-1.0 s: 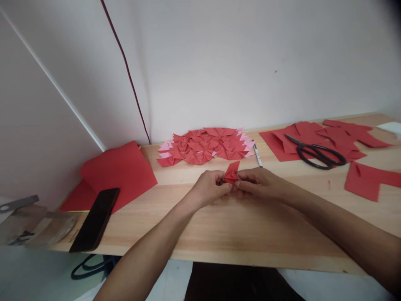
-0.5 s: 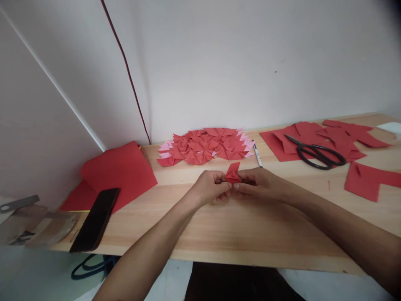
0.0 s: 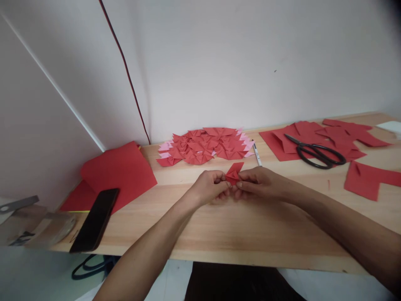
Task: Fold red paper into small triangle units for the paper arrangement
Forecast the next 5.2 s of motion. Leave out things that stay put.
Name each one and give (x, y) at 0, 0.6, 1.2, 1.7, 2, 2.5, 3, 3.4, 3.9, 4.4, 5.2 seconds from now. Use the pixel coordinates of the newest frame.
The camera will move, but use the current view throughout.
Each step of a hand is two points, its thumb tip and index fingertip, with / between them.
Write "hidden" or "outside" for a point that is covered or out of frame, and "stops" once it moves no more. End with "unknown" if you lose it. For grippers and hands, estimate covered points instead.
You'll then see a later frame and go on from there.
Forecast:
left hand: (229, 186)/(228, 188) (232, 183)/(232, 189) (232, 180)/(230, 189) (232, 182)/(229, 189) (233, 181)/(229, 190) (231, 179)/(226, 171) (230, 180)/(229, 174) (230, 181)/(230, 177) (227, 183)/(230, 181) (231, 184)/(230, 183) (228, 174)/(227, 177)
right hand: (236, 186)/(235, 193) (235, 186)/(235, 195) (234, 183)/(237, 193) (234, 183)/(237, 190) (235, 183)/(236, 191) (235, 178)/(236, 187) stops

